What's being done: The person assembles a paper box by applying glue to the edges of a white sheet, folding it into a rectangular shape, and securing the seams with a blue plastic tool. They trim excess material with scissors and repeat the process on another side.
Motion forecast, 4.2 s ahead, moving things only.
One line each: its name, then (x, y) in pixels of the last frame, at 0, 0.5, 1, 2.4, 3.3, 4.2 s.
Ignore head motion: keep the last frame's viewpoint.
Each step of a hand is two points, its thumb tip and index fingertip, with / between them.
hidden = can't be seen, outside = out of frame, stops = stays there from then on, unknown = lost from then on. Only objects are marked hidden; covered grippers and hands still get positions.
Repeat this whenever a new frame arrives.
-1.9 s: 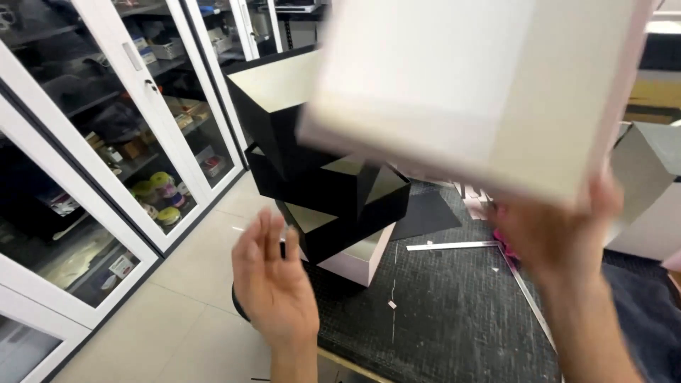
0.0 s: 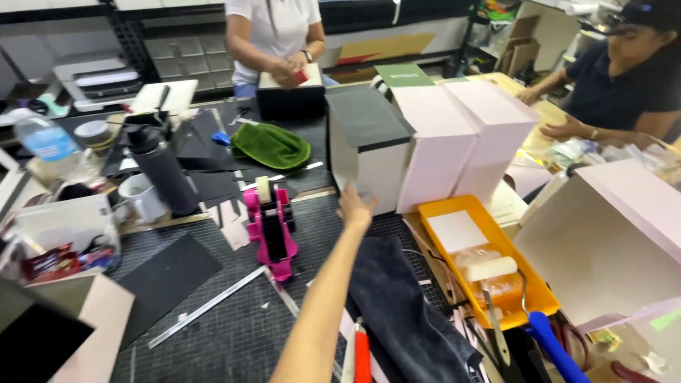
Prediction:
grey board box with black paper edges: (369, 147) (370, 173) outside outside outside outside
red utility knife: (362, 356) (360, 367) (358, 358) outside stops
left hand: (374, 199)/(349, 183) (363, 193)/(364, 187) outside outside/(176, 372) (186, 362)/(188, 359) outside

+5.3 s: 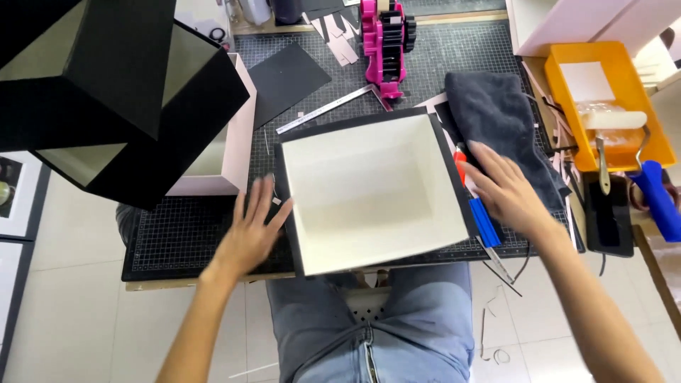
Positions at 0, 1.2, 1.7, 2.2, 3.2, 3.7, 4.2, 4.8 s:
grey board box with black paper edges: (372, 194) (374, 190) (390, 126) (359, 181) (378, 193) (372, 188) stops
left hand: (277, 232)/(297, 202) (402, 266)/(405, 241) (334, 184)/(335, 184) (333, 254)/(328, 245) (334, 178)/(279, 146) (294, 154)/(281, 133) (313, 242)/(322, 214) (372, 162)/(362, 130)
right hand: (470, 188)/(458, 167) (503, 204)/(496, 184) (502, 227)/(503, 209) (435, 225)/(447, 189) (403, 169)/(434, 133) (431, 151)/(436, 130) (431, 222)/(419, 191) (375, 155)/(376, 128)

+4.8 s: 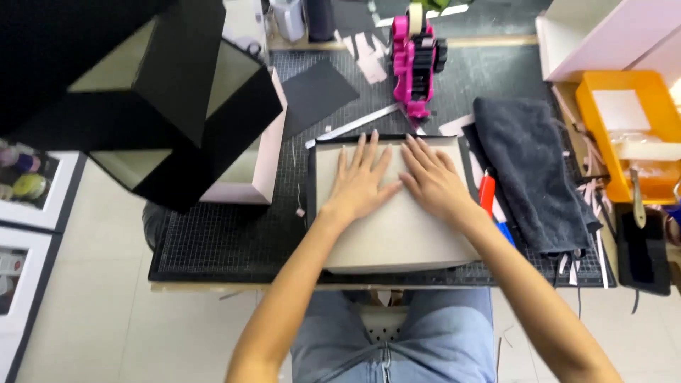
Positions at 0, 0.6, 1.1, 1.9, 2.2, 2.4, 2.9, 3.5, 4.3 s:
grey board box with black paper edges: (394, 207) (389, 211) (382, 218) (369, 224) (376, 216) (376, 216) (376, 216) (376, 216) (398, 209)
wooden-handled glue brush: (636, 197) (636, 197) (636, 197) (636, 197) (647, 187) (676, 163) (641, 114) (672, 123) (661, 137)
left hand: (400, 184)/(390, 151) (362, 148)/(333, 129) (378, 306)/(374, 291) (382, 199)/(388, 163) unknown
right hand: (403, 177)/(404, 151) (422, 128)/(437, 134) (447, 144)/(457, 151) (557, 248)/(563, 243) (646, 190)/(658, 183) outside (648, 102)/(645, 106) outside/(680, 114) (674, 141)/outside

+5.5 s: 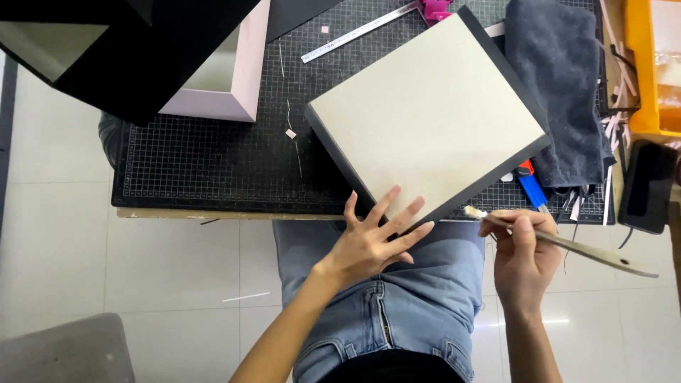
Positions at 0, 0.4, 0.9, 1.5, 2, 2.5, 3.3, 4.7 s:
grey board box with black paper edges: (428, 122) (430, 122) (419, 130) (405, 135) (401, 134) (420, 126) stops
wooden-handled glue brush: (559, 242) (469, 284) (542, 224) (633, 184) (652, 168) (513, 238) (443, 286) (492, 260)
left hand: (419, 252)/(428, 223) (403, 240)/(405, 209) (400, 238)/(402, 213) (403, 240)/(397, 211) (400, 241)/(393, 210) (401, 239)/(400, 209) (402, 241)/(396, 212) (395, 240)/(394, 212)
right hand: (519, 220)/(505, 223) (429, 247)/(425, 246) (505, 197)/(497, 200) (579, 158)/(570, 164) (600, 149)/(588, 156) (471, 211)/(462, 221) (409, 257)/(408, 255) (450, 231)/(444, 239)

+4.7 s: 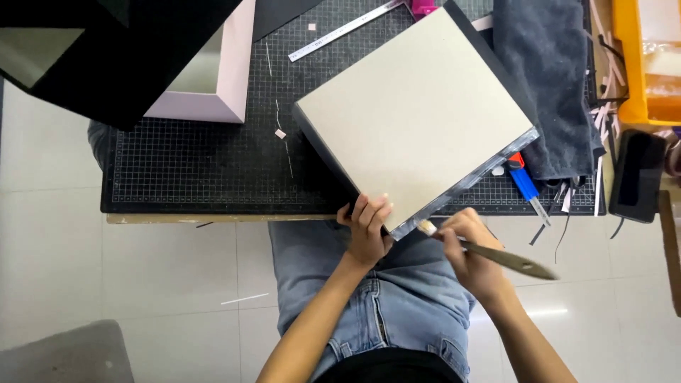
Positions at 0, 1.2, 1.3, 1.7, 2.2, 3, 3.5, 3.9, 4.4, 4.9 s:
wooden-handled glue brush: (487, 252) (452, 281) (462, 279) (481, 273) (552, 192) (526, 217) (624, 173) (614, 173) (603, 169) (595, 168)
left hand: (391, 236)/(390, 208) (395, 235)/(389, 212) (394, 234)/(389, 212) (392, 234)/(389, 210) (403, 229)/(387, 212) (403, 234)/(381, 212) (421, 225)/(401, 209) (500, 160)/(520, 120) (515, 145)/(517, 125) (526, 148)/(519, 123)
right hand: (445, 225)/(440, 233) (422, 237)/(424, 244) (422, 249)/(419, 251) (437, 244)/(431, 251) (517, 173)/(506, 182) (507, 189)/(491, 200) (617, 143)/(596, 152) (613, 137)/(589, 140) (593, 141)/(569, 148) (586, 145)/(569, 153)

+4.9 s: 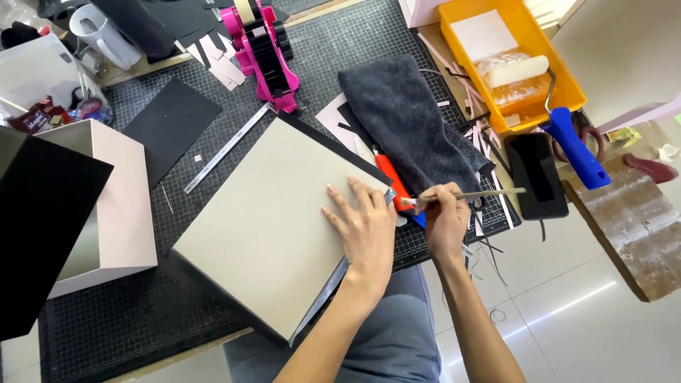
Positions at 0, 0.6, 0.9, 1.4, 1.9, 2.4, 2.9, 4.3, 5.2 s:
grey board box with black paper edges: (282, 226) (282, 226) (279, 221) (260, 226) (248, 229) (249, 229) (246, 232) (251, 235) (254, 234)
wooden-handled glue brush: (466, 195) (461, 191) (540, 155) (522, 120) stops
blue plastic scraper: (419, 219) (419, 219) (419, 219) (419, 219) (429, 220) (332, 173) (289, 156) (296, 132) (283, 146)
left hand: (387, 206)/(366, 190) (379, 244)/(365, 191) (360, 200)/(356, 167) (325, 140)/(320, 143) (263, 130)/(263, 125) (267, 131)/(273, 127) (266, 130)/(273, 127) (290, 149)/(261, 122) (250, 134)/(223, 102)
right hand: (439, 184)/(428, 196) (430, 180)/(415, 195) (487, 146)/(481, 156) (457, 172)/(442, 167) (424, 223)/(437, 202) (333, 165)/(338, 145) (292, 163)/(286, 134) (299, 137)/(300, 116) (286, 152)/(285, 128)

